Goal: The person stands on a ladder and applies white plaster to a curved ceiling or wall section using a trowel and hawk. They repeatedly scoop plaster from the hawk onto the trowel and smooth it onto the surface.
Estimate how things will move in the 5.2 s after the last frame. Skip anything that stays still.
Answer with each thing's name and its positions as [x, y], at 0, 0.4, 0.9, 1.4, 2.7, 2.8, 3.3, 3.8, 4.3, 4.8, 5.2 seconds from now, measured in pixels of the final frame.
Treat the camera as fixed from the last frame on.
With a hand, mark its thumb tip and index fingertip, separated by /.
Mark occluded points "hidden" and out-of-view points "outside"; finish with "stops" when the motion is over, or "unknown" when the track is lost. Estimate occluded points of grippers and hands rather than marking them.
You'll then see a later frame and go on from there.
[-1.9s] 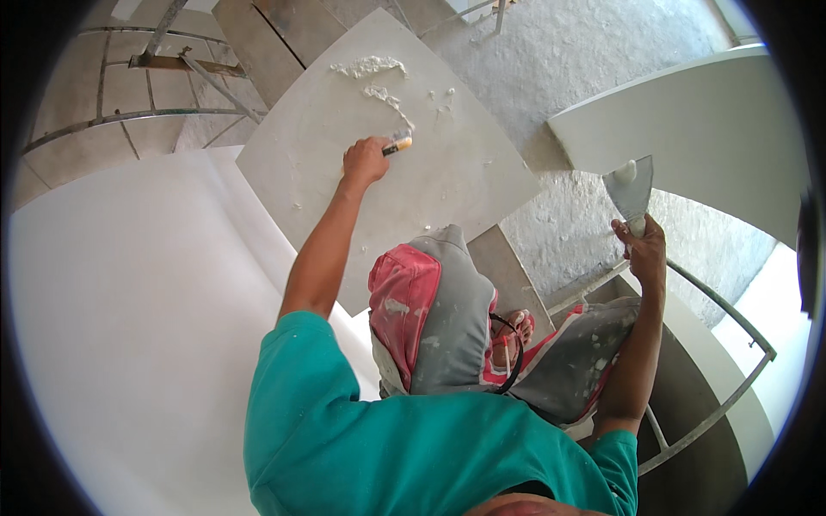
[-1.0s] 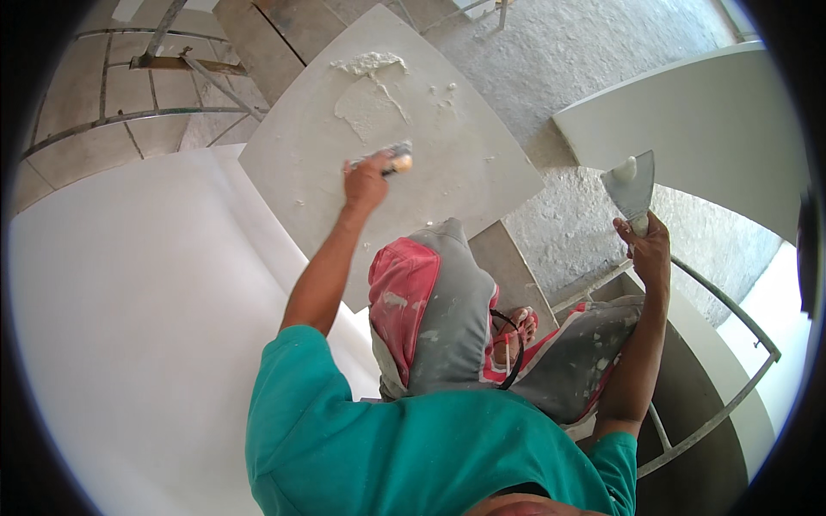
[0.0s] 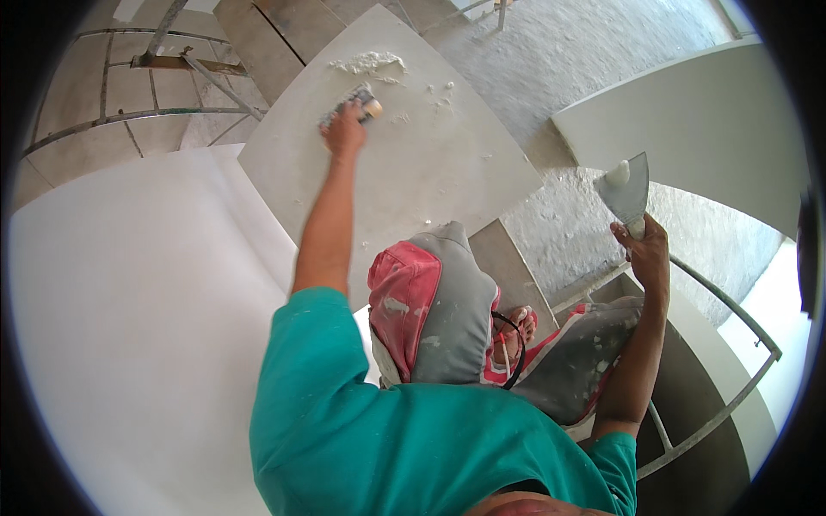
wide plastering blade with orange and black grip: [355, 108] [325, 132] [367, 104] [387, 131] [357, 123] [393, 141] [379, 172] [360, 125] [358, 103] [341, 135] [320, 108]
left hand: [357, 124]/[360, 103] [334, 146]/[336, 134] [361, 114]/[364, 106] [387, 145]/[389, 121] [366, 141]/[366, 116] [392, 160]/[395, 135] [370, 178]/[369, 167] [358, 138]/[361, 128] [362, 116]/[364, 104] [345, 153]/[347, 140] [322, 118]/[324, 106]

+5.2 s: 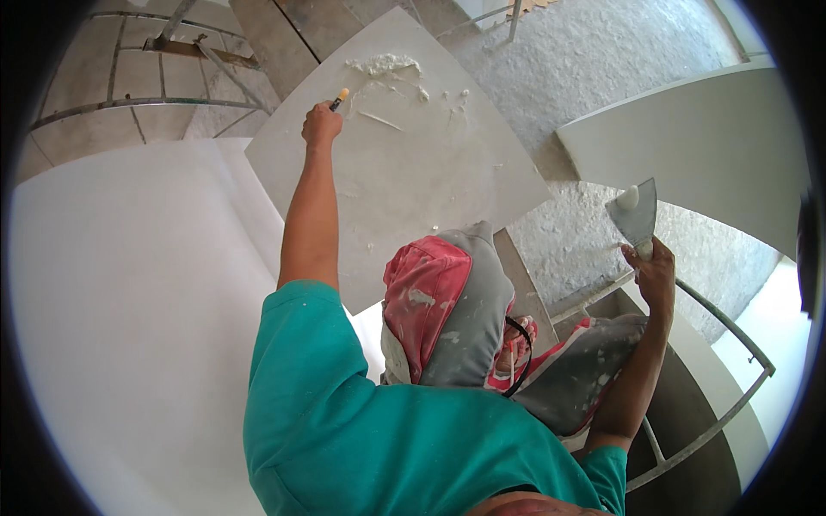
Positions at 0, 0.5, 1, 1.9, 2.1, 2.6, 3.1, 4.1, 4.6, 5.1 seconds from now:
wide plastering blade with orange and black grip: [333, 106] [378, 132] [327, 118] [307, 102] [295, 121] [394, 230] [728, 461] hidden hidden hidden
triangular metal putty knife: [635, 215] [609, 189] [426, 139] [446, 95] [458, 92] [748, 392] hidden hidden hidden hidden
left hand: [334, 116]/[337, 104] [375, 146]/[381, 139] [329, 149]/[312, 121] [324, 143]/[295, 120] [330, 186]/[291, 138] [356, 235]/[376, 212] [705, 507]/[728, 431] unknown
right hand: [627, 250]/[632, 246] [604, 228]/[613, 221] [454, 173]/[458, 158] [484, 151]/[489, 131] [511, 180]/[519, 144] [695, 467]/[716, 430] unknown

